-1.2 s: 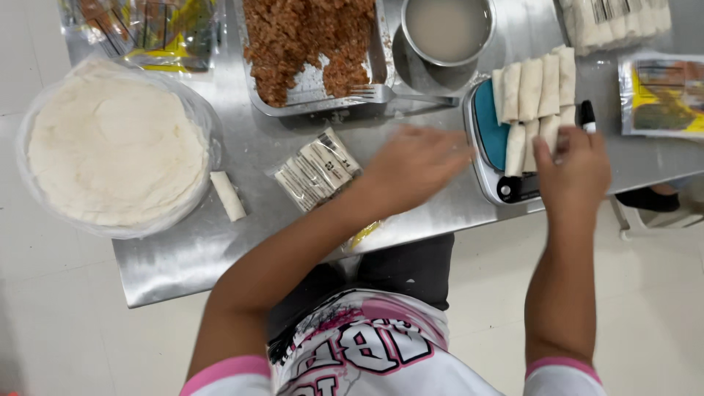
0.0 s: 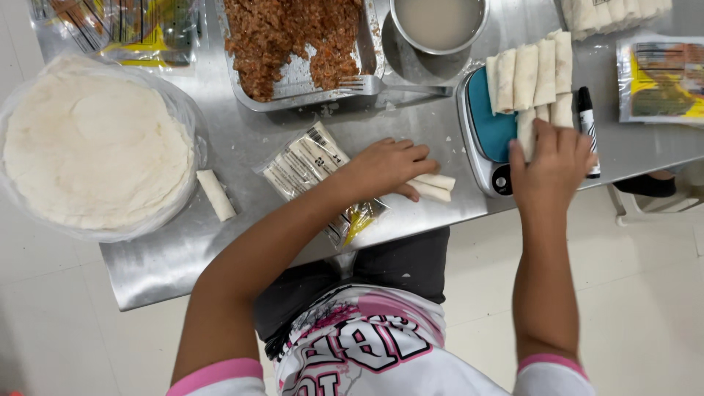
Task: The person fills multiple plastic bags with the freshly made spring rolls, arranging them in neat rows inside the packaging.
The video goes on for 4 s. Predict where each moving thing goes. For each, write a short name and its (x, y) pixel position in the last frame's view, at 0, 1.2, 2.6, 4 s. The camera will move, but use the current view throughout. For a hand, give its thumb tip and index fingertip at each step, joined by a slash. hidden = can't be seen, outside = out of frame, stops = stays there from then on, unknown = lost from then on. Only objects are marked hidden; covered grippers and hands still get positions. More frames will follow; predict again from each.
clear printed plastic bag of spring rolls: (319, 178) (319, 178) (319, 178) (318, 204)
bunch of spring rolls: (537, 132) (423, 197) (389, 232) (352, 229)
left hand: (418, 205)/(435, 172) (406, 220)/(428, 193) (418, 266)/(389, 194) (357, 260)/(352, 271)
right hand: (513, 151)/(532, 136) (434, 187)/(428, 180) (396, 262)/(419, 229) (360, 258)/(374, 242)

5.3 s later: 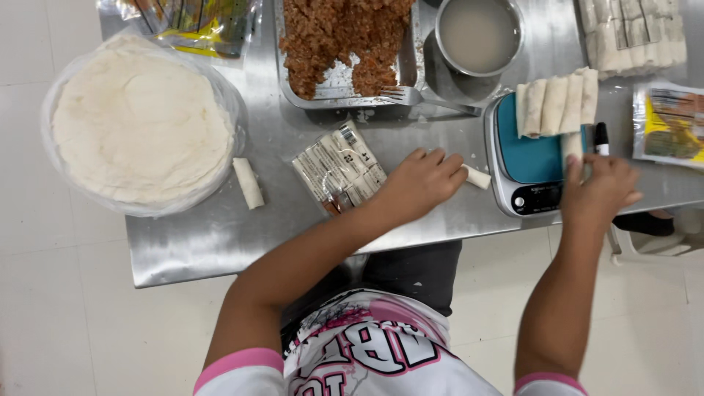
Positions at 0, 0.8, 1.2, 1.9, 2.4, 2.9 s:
clear printed plastic bag of spring rolls: (343, 176) (343, 176) (349, 189) (347, 179) (335, 181) (328, 178)
bunch of spring rolls: (368, 192) (368, 192) (368, 192) (368, 192) (352, 196) (351, 190)
single spring roll: (473, 176) (450, 233) (401, 264) (366, 237) hidden hidden
single spring roll: (572, 150) (462, 221) (399, 254) (366, 234) hidden hidden
left hand: (444, 177)/(454, 181) (442, 246)/(453, 212) (368, 256)/(363, 248) (358, 243)/(358, 239) (336, 247)/(328, 227) (328, 269)/(314, 254)
right hand: (575, 166)/(584, 164) (448, 247)/(481, 212) (403, 270)/(409, 253) (373, 248)/(387, 232) (355, 235)/(374, 198) (376, 240)/(358, 240)

